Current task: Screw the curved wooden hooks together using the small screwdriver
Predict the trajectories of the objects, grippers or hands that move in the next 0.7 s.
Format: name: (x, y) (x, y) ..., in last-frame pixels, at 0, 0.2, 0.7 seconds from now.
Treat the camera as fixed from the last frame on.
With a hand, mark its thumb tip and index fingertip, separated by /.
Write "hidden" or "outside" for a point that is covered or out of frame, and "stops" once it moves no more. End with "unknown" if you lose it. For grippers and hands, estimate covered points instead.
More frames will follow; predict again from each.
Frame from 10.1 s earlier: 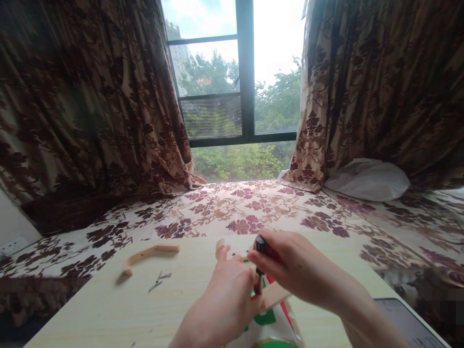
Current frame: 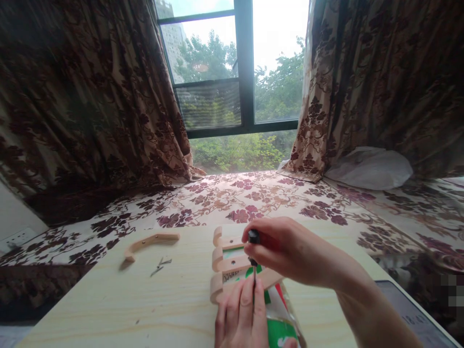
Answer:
right hand: (246, 249)/(258, 255) (243, 246)/(261, 252) (245, 239)/(259, 244)

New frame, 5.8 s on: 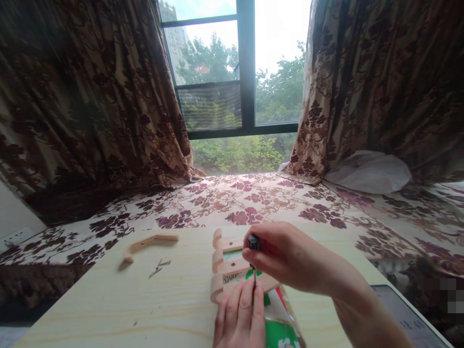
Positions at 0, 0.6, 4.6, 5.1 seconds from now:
right hand: (247, 254)/(257, 261) (248, 243)/(264, 248) (259, 261)/(254, 264) (254, 256)/(255, 259)

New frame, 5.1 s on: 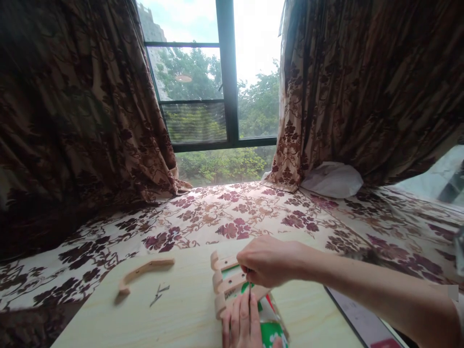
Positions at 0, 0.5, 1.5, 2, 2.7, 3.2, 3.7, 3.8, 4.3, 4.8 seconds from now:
small black-handled screwdriver: (250, 280) (251, 293) (253, 284) (253, 284) (253, 286) (253, 286) (253, 286) (253, 286) (253, 288) (251, 292)
right hand: (255, 275)/(256, 277) (251, 282)/(251, 284) (257, 276)/(259, 280) (258, 276)/(258, 278) (252, 278)/(258, 281) (251, 277)/(255, 277) (252, 276)/(259, 278) (253, 277)/(257, 276) (249, 278)/(252, 274) (243, 276)/(249, 277)

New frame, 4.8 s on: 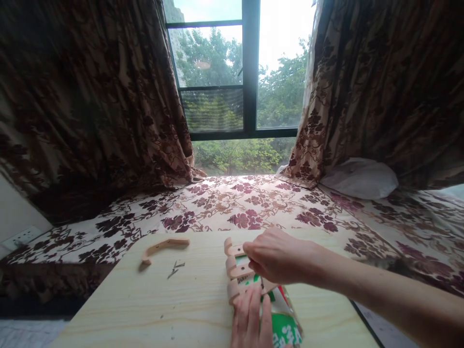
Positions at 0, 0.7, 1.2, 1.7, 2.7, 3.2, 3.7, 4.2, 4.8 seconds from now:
left hand: (275, 329)/(267, 297) (269, 321)/(264, 288) (253, 304)/(263, 285) (270, 317)/(263, 285) (274, 322)/(266, 285) (272, 321)/(265, 286) (270, 322)/(265, 286) (278, 323)/(266, 285) (281, 325)/(266, 286)
right hand: (253, 262)/(259, 263) (255, 260)/(260, 260) (258, 264)/(258, 259) (257, 260)/(258, 259) (262, 264)/(260, 261) (261, 264)/(263, 262) (262, 263)/(262, 265) (265, 264)/(262, 266) (266, 265)/(266, 270)

